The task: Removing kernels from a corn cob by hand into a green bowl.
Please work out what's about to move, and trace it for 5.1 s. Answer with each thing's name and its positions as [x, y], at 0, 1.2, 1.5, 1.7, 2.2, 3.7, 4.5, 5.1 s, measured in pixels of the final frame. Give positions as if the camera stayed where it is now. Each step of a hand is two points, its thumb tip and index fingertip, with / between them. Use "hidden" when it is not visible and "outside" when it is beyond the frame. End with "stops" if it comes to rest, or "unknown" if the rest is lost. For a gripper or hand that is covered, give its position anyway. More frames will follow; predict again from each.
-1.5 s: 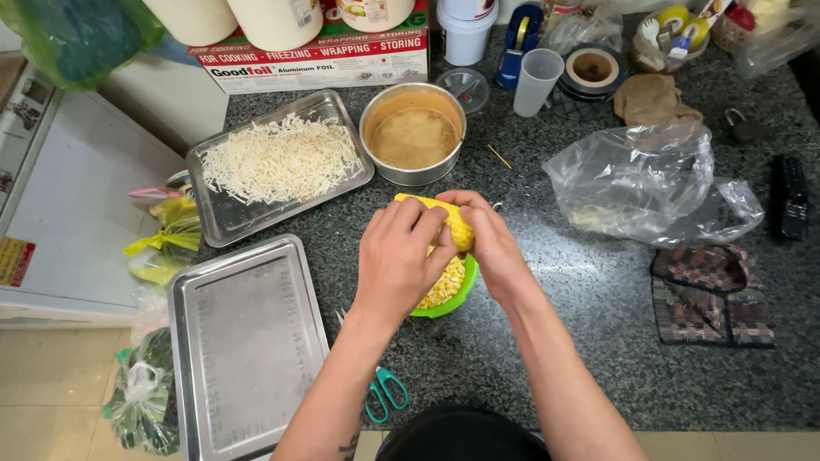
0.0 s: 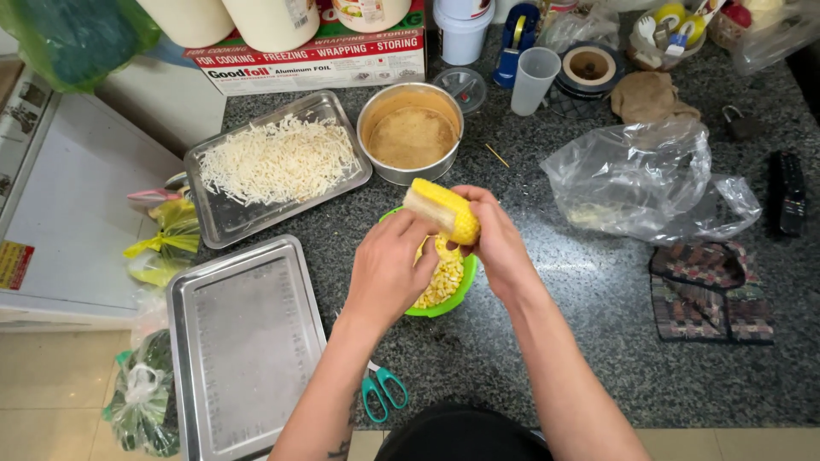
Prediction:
yellow corn cob: [442, 211] [445, 211] [443, 216] [439, 220] [437, 222] [441, 233] [444, 235] [446, 224]
left hand: [432, 241]/[436, 234] [442, 239]/[433, 239] [458, 224]/[454, 220] [455, 219]/[453, 220] [458, 227]/[451, 231] [458, 233]/[450, 231] [459, 234]/[452, 236] [450, 243]/[445, 245]
right hand: [473, 204]/[453, 193] [476, 202]/[459, 191] [468, 205]/[449, 198] [464, 205]/[441, 201] [465, 206]/[443, 205] [458, 210]/[439, 215] [462, 209]/[443, 217] [467, 201]/[456, 209]

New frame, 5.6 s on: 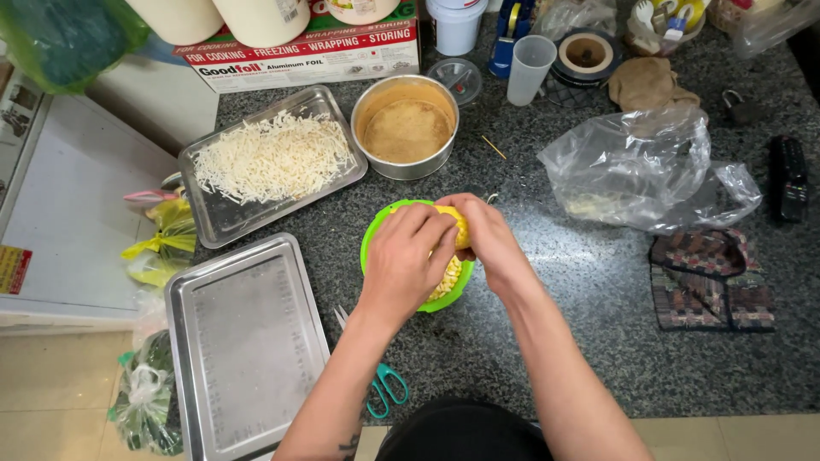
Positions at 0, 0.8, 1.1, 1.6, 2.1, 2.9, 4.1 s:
yellow corn cob: [436, 227] [436, 230] [446, 218] [447, 224] [433, 233] [413, 213] [419, 205]
left hand: [456, 226]/[456, 226] [450, 235]/[450, 235] [434, 247]/[428, 248] [465, 235]/[456, 228] [453, 243]/[445, 237] [418, 222]/[412, 208] [419, 222]/[411, 217]
right hand: [459, 202]/[438, 206] [452, 205]/[440, 214] [471, 198]/[456, 203] [458, 194]/[447, 206] [446, 207]/[428, 220] [419, 189]/[404, 205] [431, 185]/[418, 200]

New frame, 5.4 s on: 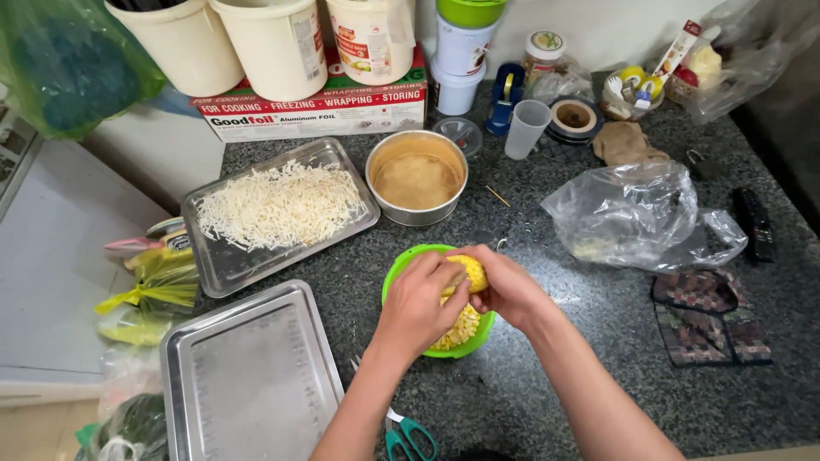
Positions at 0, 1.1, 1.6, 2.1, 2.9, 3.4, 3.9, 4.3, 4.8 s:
left hand: [468, 284]/[463, 277] [459, 281]/[454, 269] [465, 292]/[454, 274] [451, 280]/[455, 274] [453, 279]/[457, 270] [450, 275]/[451, 269] [454, 288]/[452, 275] [453, 285]/[451, 280] [459, 280]/[457, 278]
right hand: [461, 248]/[451, 260] [471, 240]/[457, 255] [458, 240]/[455, 259] [462, 242]/[462, 266] [459, 250]/[444, 248] [459, 257]/[439, 248] [459, 254]/[443, 251] [461, 253]/[442, 251] [464, 253]/[448, 258]

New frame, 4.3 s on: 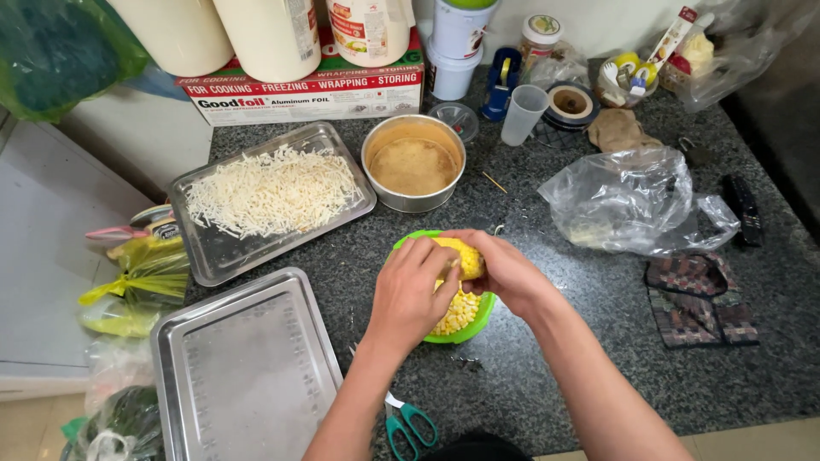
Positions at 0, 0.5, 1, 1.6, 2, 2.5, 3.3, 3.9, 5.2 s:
yellow corn cob: [452, 257] [453, 261] [450, 258] [450, 260] [446, 259] [448, 258] [442, 257] [439, 253] [442, 232]
right hand: [462, 236]/[442, 236] [464, 238]/[448, 243] [464, 233]/[452, 247] [455, 237]/[440, 243] [454, 241]/[437, 240] [458, 236]/[438, 237] [461, 234]/[447, 251] [459, 230]/[438, 233] [470, 241]/[455, 213]

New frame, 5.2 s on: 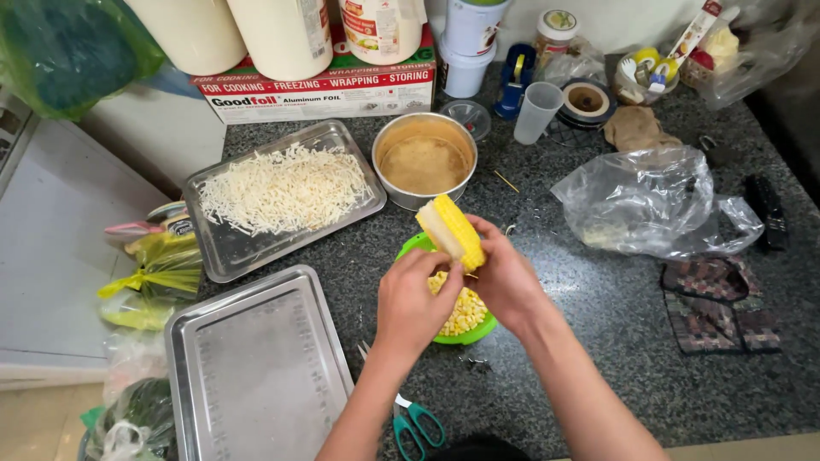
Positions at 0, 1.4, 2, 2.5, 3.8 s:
yellow corn cob: [451, 233] [458, 237] [455, 233] [471, 250] [469, 265]
left hand: [459, 269]/[451, 265] [466, 269]/[458, 267] [452, 264]/[454, 261] [466, 274]/[469, 261] [474, 275]/[466, 270]
right hand: [479, 242]/[465, 214] [482, 235]/[472, 220] [483, 229]/[471, 218] [491, 219]/[478, 229] [464, 233]/[456, 249]

